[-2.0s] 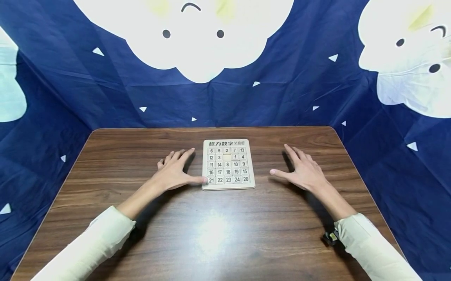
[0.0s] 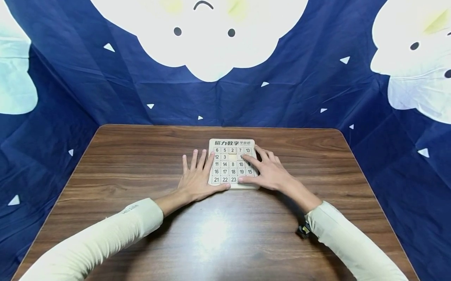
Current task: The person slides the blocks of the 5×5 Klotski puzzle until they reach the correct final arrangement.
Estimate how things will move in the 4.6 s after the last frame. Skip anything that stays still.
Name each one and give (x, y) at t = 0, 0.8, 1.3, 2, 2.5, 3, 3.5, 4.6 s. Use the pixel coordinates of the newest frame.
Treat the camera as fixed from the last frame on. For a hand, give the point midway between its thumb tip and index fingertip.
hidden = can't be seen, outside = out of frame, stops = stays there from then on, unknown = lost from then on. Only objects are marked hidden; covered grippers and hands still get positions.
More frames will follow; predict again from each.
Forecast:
number 1 tile: (241, 157) (232, 158) stops
right hand: (235, 166) (226, 168) (231, 157) (232, 164) (232, 163) (225, 156) (226, 155) (229, 160)

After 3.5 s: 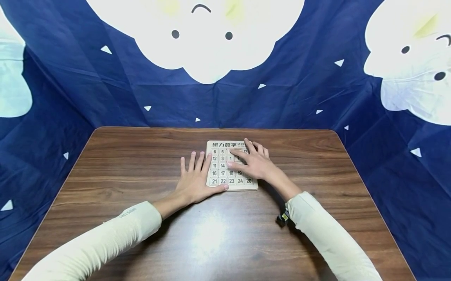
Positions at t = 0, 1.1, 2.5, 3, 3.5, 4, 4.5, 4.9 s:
right hand: (224, 157) (226, 161) (217, 164) (219, 165) (225, 164) (217, 159) (216, 159) (215, 165)

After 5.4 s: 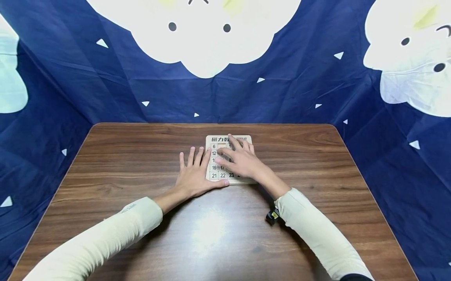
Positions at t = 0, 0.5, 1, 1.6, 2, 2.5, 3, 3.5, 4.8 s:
right hand: (210, 157) (212, 151) (213, 152) (219, 156) (220, 157) (214, 157) (219, 157) (211, 156) (207, 150)

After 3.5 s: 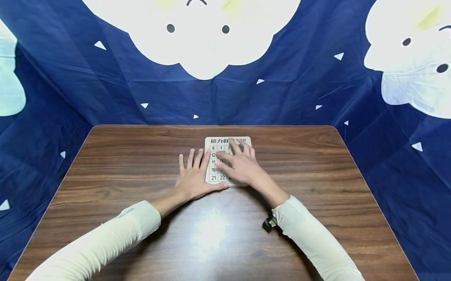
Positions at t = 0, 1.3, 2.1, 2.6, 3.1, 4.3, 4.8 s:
right hand: (210, 158) (207, 152) (207, 159) (213, 153) (206, 154) (226, 151) (221, 152)

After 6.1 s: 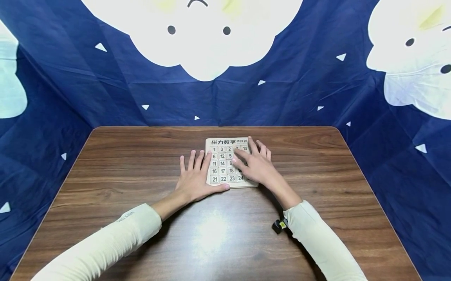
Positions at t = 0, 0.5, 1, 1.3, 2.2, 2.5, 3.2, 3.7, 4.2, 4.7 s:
right hand: (227, 154) (228, 159) (231, 157) (217, 160) (221, 156) unknown

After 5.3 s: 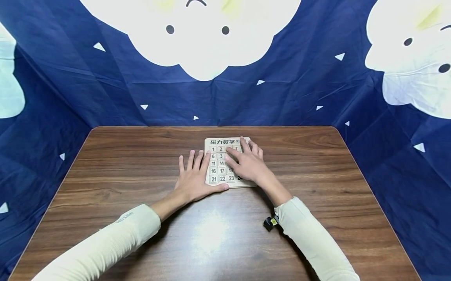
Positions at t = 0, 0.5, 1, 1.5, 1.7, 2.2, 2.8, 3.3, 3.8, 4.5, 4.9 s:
right hand: (219, 153) (215, 160) (223, 158) (207, 161) (211, 161) (212, 158) (208, 161) (211, 155) (207, 155) (218, 154) (216, 154)

